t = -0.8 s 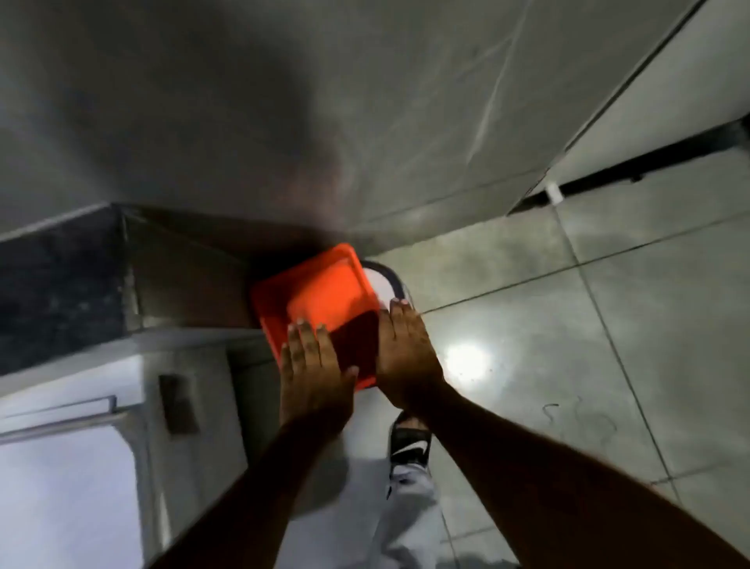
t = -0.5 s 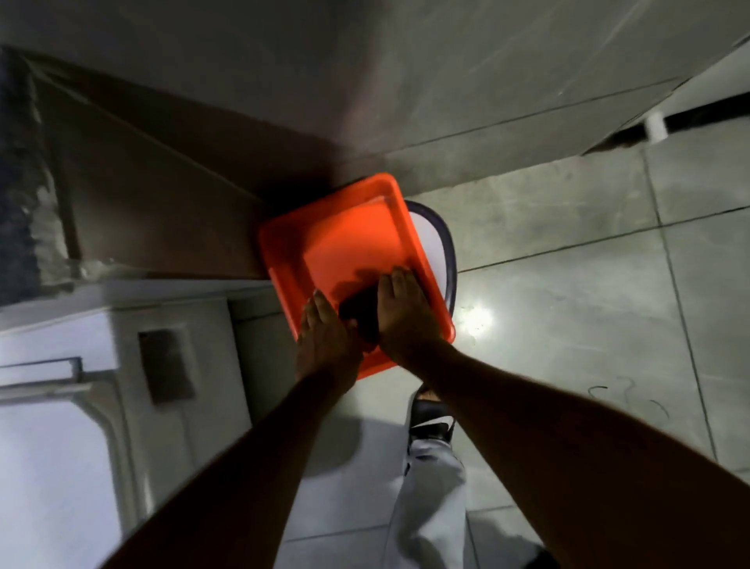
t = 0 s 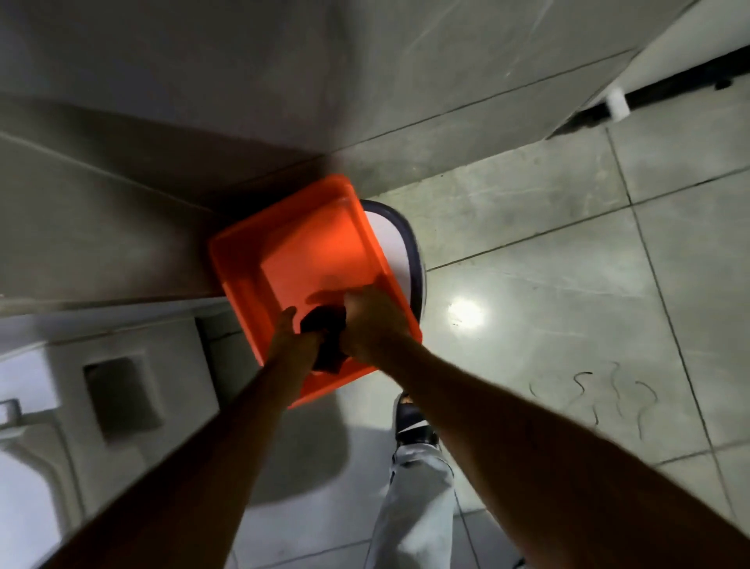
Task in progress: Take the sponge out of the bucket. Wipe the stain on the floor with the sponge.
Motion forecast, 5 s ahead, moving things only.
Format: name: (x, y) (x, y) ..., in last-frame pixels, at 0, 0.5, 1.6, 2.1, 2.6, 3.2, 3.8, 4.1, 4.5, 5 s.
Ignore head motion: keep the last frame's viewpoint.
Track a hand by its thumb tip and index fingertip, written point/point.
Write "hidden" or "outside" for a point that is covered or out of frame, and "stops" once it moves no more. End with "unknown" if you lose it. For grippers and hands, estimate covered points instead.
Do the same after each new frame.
dark red sponge cloth: (326, 336) (626, 448) (669, 425) (649, 430) (686, 425) (644, 375) (645, 367) (548, 433) (681, 426) (630, 314)
left hand: (322, 333)/(304, 309) (554, 439)/(564, 425) (507, 381)/(532, 335) (506, 382)/(532, 334) (508, 382)/(535, 334) (507, 383)/(536, 333) (507, 384)/(534, 332) (507, 383)/(535, 332) (506, 383)/(528, 332) (508, 380)/(528, 333)
right hand: (341, 325)/(341, 310) (616, 459)/(630, 406) (634, 420)/(660, 400) (617, 443)/(620, 411) (650, 413)/(667, 398) (609, 378)/(617, 353) (612, 370)/(624, 348) (538, 467)/(522, 432) (652, 420)/(676, 408) (593, 322)/(609, 293)

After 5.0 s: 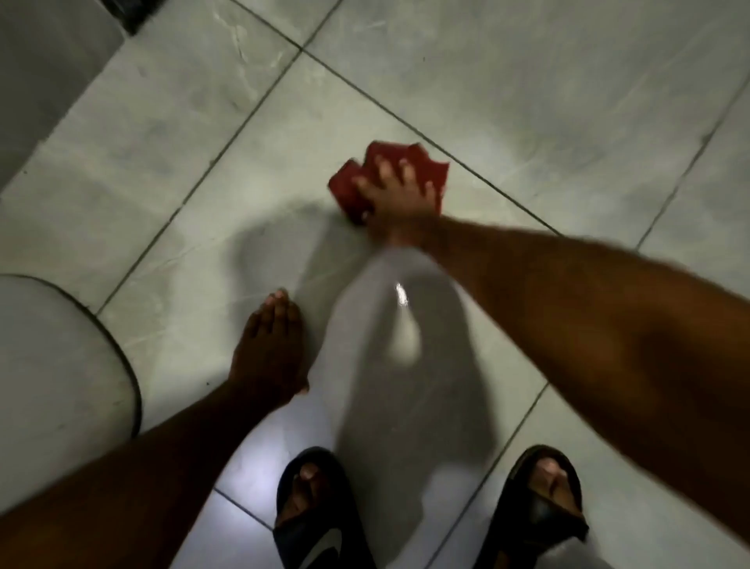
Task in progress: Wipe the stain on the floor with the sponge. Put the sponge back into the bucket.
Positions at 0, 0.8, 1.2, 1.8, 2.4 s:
dark red sponge cloth: (390, 182) (481, 318) (525, 318) (186, 505) hidden
left hand: (310, 381)/(288, 299) (310, 384)/(289, 298) (308, 386)/(287, 298) (191, 457)/(205, 480) unknown
right hand: (369, 225)/(359, 176) (460, 335)/(463, 299) (518, 354)/(502, 324) outside/(208, 412) unknown

